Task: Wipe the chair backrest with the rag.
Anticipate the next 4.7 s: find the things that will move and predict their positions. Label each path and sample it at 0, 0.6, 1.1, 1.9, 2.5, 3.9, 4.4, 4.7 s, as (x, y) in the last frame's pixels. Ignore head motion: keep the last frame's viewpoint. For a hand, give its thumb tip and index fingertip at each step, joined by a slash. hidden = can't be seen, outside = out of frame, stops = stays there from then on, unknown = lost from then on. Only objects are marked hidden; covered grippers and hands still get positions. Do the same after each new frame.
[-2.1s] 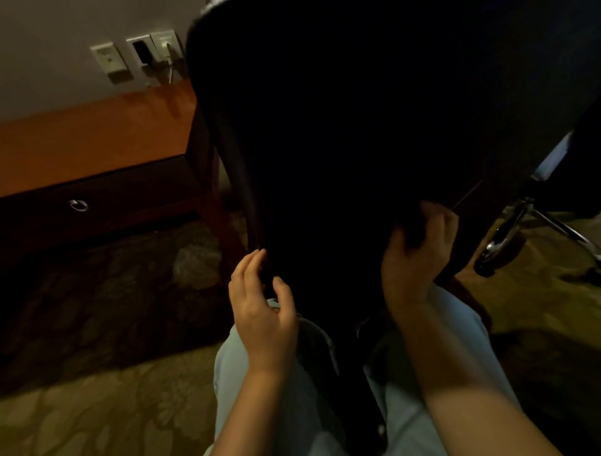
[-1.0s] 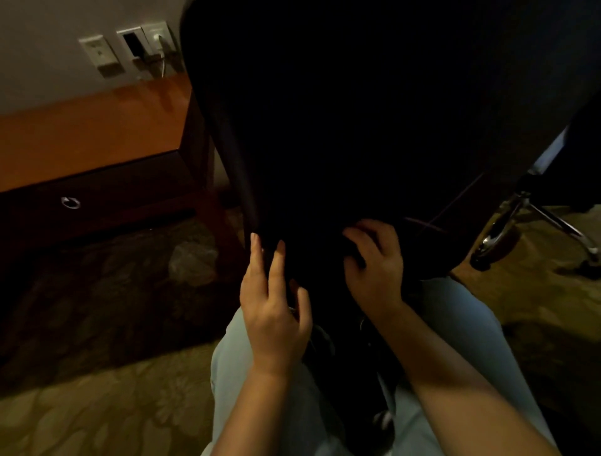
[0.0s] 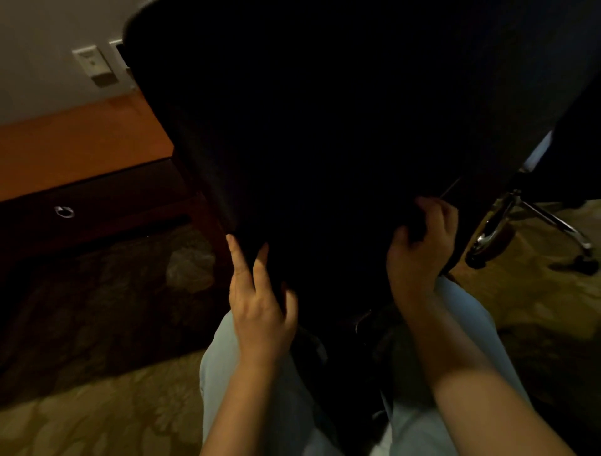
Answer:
small dark rag: (415, 222) (387, 229) (341, 245) (341, 248) (351, 241) (361, 237) (423, 217) (347, 245)
left hand: (289, 283)/(266, 247) (287, 283)/(269, 244) (297, 283)/(278, 245) stops
right hand: (405, 222)/(411, 198) (382, 226)/(384, 203) (341, 242)/(335, 221) (340, 244)/(333, 225) (347, 238)/(345, 217) (354, 234)/(355, 215) (407, 212)/(425, 195) (344, 242)/(341, 223)

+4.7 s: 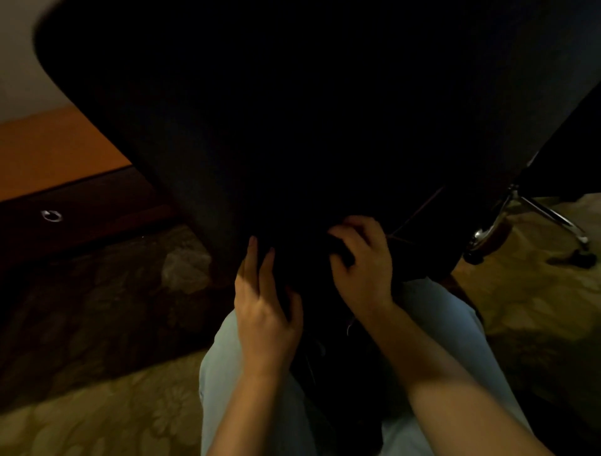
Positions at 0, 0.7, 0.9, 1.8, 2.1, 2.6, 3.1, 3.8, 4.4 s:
small dark rag: (340, 248) (343, 244) (343, 247) (381, 233) (393, 221) (399, 227) (350, 244) (361, 239) (417, 220)
left hand: (291, 286)/(272, 250) (286, 285)/(265, 249) (284, 285)/(266, 249) (281, 285)/(260, 248) (280, 284)/(260, 246) (272, 279)/(244, 241) (307, 283)/(286, 243) (304, 282)/(282, 244) (301, 280)/(279, 243)
right hand: (336, 245)/(333, 226) (337, 240)/(336, 221) (338, 242)/(334, 222) (374, 229)/(377, 205) (378, 212)/(402, 192) (391, 225)/(399, 197) (347, 241)/(339, 219) (358, 240)/(355, 216) (403, 214)/(425, 193)

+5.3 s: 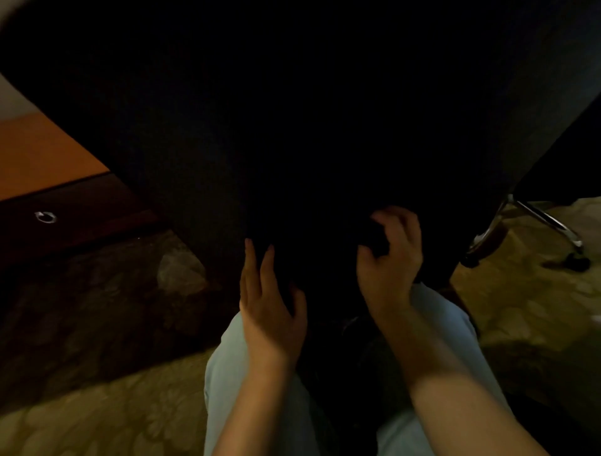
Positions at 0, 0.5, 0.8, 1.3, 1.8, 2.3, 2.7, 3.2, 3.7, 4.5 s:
small dark rag: (375, 237) (444, 217) (372, 237) (438, 219) (370, 242) (448, 220) (357, 251) (423, 226) (378, 243) (360, 250)
right hand: (368, 237)/(372, 212) (425, 211)/(446, 195) (364, 239)/(371, 213) (421, 214)/(440, 195) (364, 244)/(361, 225) (433, 212)/(453, 197) (357, 253)/(347, 228) (409, 220)/(425, 203) (372, 247)/(369, 221) (356, 257)/(350, 231)

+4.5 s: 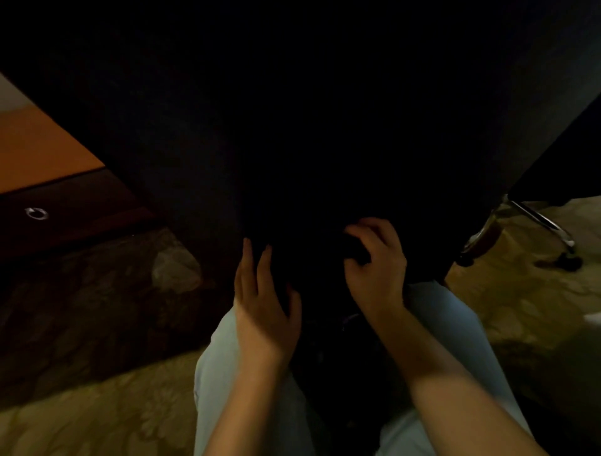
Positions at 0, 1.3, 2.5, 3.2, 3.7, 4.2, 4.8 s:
small dark rag: (356, 249) (416, 226) (408, 242) (394, 247) (479, 237) (531, 198) (555, 190)
left hand: (289, 283)/(266, 247) (296, 282)/(275, 245) (296, 280)/(266, 239) (315, 286)/(292, 243) (322, 281)/(300, 244) (320, 283)/(297, 243) (317, 286)/(296, 247)
right hand: (352, 256)/(346, 229) (401, 222)/(417, 202) (401, 238)/(405, 216) (390, 240)/(392, 220) (459, 229)/(477, 212) (517, 193)/(523, 170) (536, 186)/(542, 165)

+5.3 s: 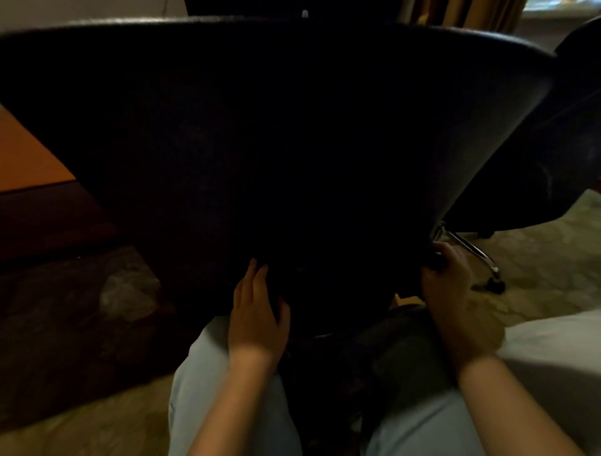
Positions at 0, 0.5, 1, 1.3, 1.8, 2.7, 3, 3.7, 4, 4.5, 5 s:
black office chair: (282, 183) (278, 189) (281, 190) (282, 188) (282, 188) (291, 192) (297, 196) (306, 198) (307, 195) stops
small dark rag: (435, 260) (476, 183) (465, 206) (416, 248) (422, 178) (384, 218) (386, 245) (388, 231) (400, 147) (375, 199) (356, 240)
left hand: (283, 298)/(264, 264) (282, 297)/(263, 261) (282, 297)/(264, 263) (279, 297)/(260, 263) (276, 295)/(258, 262) (273, 300)/(254, 268) (269, 302)/(252, 271) (229, 305)/(209, 277) (199, 310)/(179, 287) (199, 307)/(175, 276) (197, 297)/(167, 265)
right hand: (423, 262)/(425, 247) (466, 195)/(469, 187) (449, 199)/(456, 187) (406, 239)/(408, 231) (410, 165)/(413, 151) (374, 203)/(378, 189) (379, 241)/(376, 231) (381, 226)/(374, 217) (386, 137)/(387, 123) (364, 191)/(358, 179) (351, 240)/(344, 230)

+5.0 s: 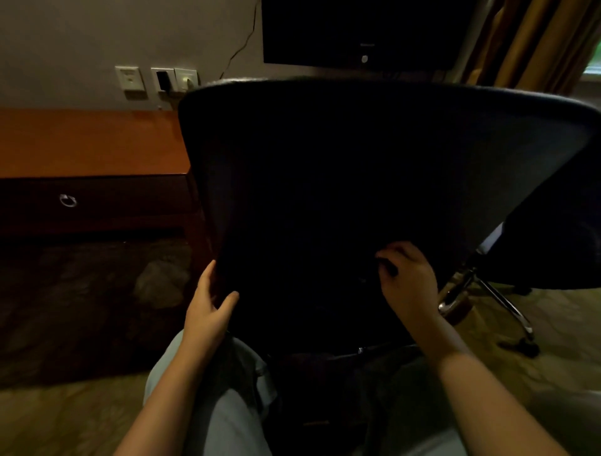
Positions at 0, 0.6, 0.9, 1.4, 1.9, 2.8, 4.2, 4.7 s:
black office chair: (349, 216) (357, 218) (368, 215) (380, 215) (383, 217) (390, 216) (369, 208) (359, 205)
small dark rag: (387, 266) (372, 261) (416, 186) (369, 252) (322, 289) (264, 290) (282, 297) (359, 286)
left hand: (235, 292)/(215, 259) (237, 296)/(223, 265) (238, 297)/(236, 268) (250, 296)/(255, 275) (250, 295)/(259, 278) (253, 293)/(262, 284) (250, 295)/(256, 280) (249, 296)/(258, 292)
right hand: (382, 266)/(377, 255) (363, 257)/(359, 252) (398, 172)/(400, 160) (358, 245)/(351, 237) (315, 289)/(310, 284) (275, 303)/(270, 293) (294, 298)/(292, 283) (352, 280)/(358, 266)

